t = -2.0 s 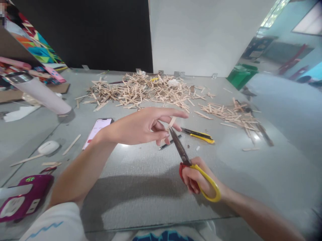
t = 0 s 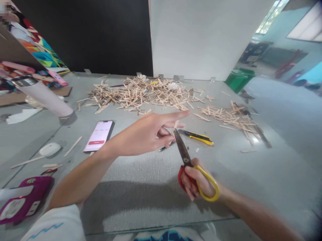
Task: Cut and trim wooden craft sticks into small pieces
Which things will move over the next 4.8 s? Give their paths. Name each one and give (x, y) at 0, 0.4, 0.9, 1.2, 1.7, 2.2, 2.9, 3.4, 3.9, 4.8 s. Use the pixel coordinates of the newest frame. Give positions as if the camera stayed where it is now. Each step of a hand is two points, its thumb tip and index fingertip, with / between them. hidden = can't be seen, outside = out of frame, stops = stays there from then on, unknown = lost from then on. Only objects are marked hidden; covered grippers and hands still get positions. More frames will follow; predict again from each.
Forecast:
small wooden craft stick: (175, 129) (172, 128) (163, 133) (162, 135) (166, 129) (166, 129) (166, 128) (166, 131) (168, 129) (168, 127)
left hand: (174, 138)/(191, 110) (172, 139)/(190, 112) (158, 138)/(183, 129) (158, 139)/(185, 132) (162, 139)/(183, 120) (163, 139)/(184, 119) (162, 135)/(183, 119) (162, 139)/(185, 122) (166, 138)/(181, 119) (166, 136)/(182, 119)
right hand: (181, 167)/(189, 188) (180, 166)/(194, 191) (179, 169)/(194, 192) (182, 170)/(197, 194) (183, 169)/(191, 192) (183, 167)/(189, 191) (180, 170)/(188, 193) (179, 168)/(189, 191) (178, 167)/(185, 187) (180, 164)/(185, 186)

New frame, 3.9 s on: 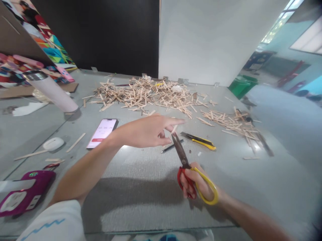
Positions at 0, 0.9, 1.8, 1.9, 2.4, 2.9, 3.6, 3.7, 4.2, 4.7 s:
left hand: (171, 140)/(187, 121) (171, 137)/(187, 121) (172, 138)/(188, 120) (171, 137)/(189, 121) (167, 136)/(191, 129) (168, 136)/(185, 119) (172, 138)/(189, 120) (172, 139)/(189, 121) (178, 138)/(192, 116) (173, 134)/(192, 119)
right hand: (181, 169)/(187, 190) (183, 167)/(186, 190) (181, 166)/(191, 190) (183, 166)/(192, 191) (191, 164)/(201, 193) (189, 164)/(188, 188) (184, 169)/(189, 192) (183, 169)/(189, 192) (184, 166)/(192, 191) (187, 165)/(195, 191)

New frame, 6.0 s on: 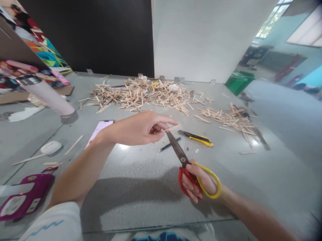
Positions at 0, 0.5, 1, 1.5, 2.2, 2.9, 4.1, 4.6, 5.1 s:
red and yellow handled scissors: (185, 164) (184, 163) (184, 163) (183, 161) (181, 159) (182, 161) (183, 161) (182, 163) (180, 160)
small wooden craft stick: (171, 129) (171, 129) (171, 129) (170, 130) (162, 117) (155, 106) (172, 127) (169, 132) (166, 136)
left hand: (163, 135)/(179, 125) (163, 135)/(179, 127) (163, 135)/(177, 127) (164, 132)/(176, 129) (158, 128)/(164, 126) (147, 110)/(151, 112) (164, 132)/(165, 136) (161, 132)/(164, 138) (157, 130)/(160, 136)
right hand: (183, 164)/(191, 189) (181, 164)/(190, 187) (181, 163)/(190, 187) (181, 163)/(193, 186) (178, 160)/(193, 182) (176, 165)/(187, 186) (179, 165)/(186, 186) (178, 165)/(189, 188) (177, 162)/(190, 182)

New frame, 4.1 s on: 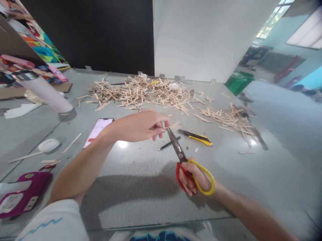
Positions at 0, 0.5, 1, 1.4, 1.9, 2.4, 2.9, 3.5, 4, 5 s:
red and yellow handled scissors: (183, 160) (182, 162) (179, 159) (180, 156) (181, 154) (184, 156) (184, 156) (178, 150) (186, 143) (171, 152)
small wooden craft stick: (172, 126) (170, 131) (166, 135) (167, 132) (168, 127) (172, 125) (175, 129) (172, 129) (162, 110) (167, 109)
left hand: (164, 131)/(165, 134) (162, 131)/(164, 137) (157, 129)/(160, 135) (159, 127)/(162, 130) (158, 126)/(162, 130) (165, 126)/(169, 130) (167, 128)/(170, 132) (161, 129)/(166, 131) (164, 112)/(165, 110) (165, 111)/(160, 110)
right hand: (178, 164)/(186, 185) (177, 164)/(189, 186) (177, 161)/(190, 181) (176, 158)/(189, 179) (176, 155)/(187, 177) (181, 156)/(186, 178) (179, 160)/(189, 178) (176, 151)/(184, 171) (179, 145)/(193, 155) (177, 161)/(174, 153)

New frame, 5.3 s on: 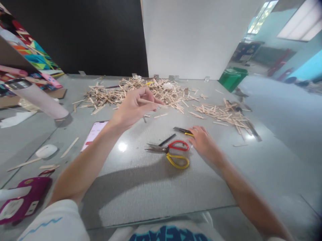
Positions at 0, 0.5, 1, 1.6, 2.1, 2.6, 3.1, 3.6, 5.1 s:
red and yellow handled scissors: (169, 151) (167, 149) (151, 127) (149, 126) stops
yellow and black utility knife: (189, 133) (192, 131) (191, 127) (197, 142) (195, 145) (195, 145) (198, 139) (199, 151) (194, 151)
small wooden craft stick: (154, 103) hidden hidden (168, 147) (136, 138) (137, 130) (138, 122) (166, 139) (167, 141)
black pen: (167, 140) (167, 140) (155, 122) stops
left hand: (157, 105)/(152, 103) (178, 160)/(181, 163) (155, 134)/(160, 131) (161, 152)/(163, 154) (130, 141)/(132, 141) unknown
right hand: (189, 137)/(186, 133) (197, 134)/(192, 129) (189, 127)/(190, 120) (184, 135)/(183, 138) (182, 138)/(181, 140) (183, 138)/(182, 140) (185, 133)/(183, 135) (180, 144)/(178, 141) (177, 145)/(175, 148)

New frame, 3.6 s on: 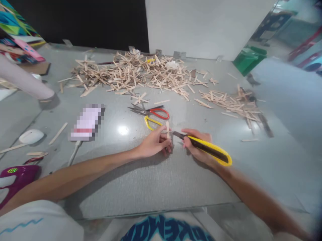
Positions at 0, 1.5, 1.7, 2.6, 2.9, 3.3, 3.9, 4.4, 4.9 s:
yellow and black utility knife: (205, 147) (199, 147) (199, 144) (196, 153) (196, 152) (196, 151) (195, 151) (194, 151) (198, 136)
left hand: (176, 140)/(172, 133) (175, 141)/(171, 137) (175, 141)/(172, 137) (172, 144)/(171, 139) (172, 144)/(170, 140) (173, 144)/(169, 140) (172, 140)/(169, 138) (173, 135)/(170, 133) (173, 136)/(171, 134)
right hand: (183, 137)/(181, 134) (180, 139)/(176, 141) (182, 137)/(177, 138) (179, 144)/(173, 141) unknown

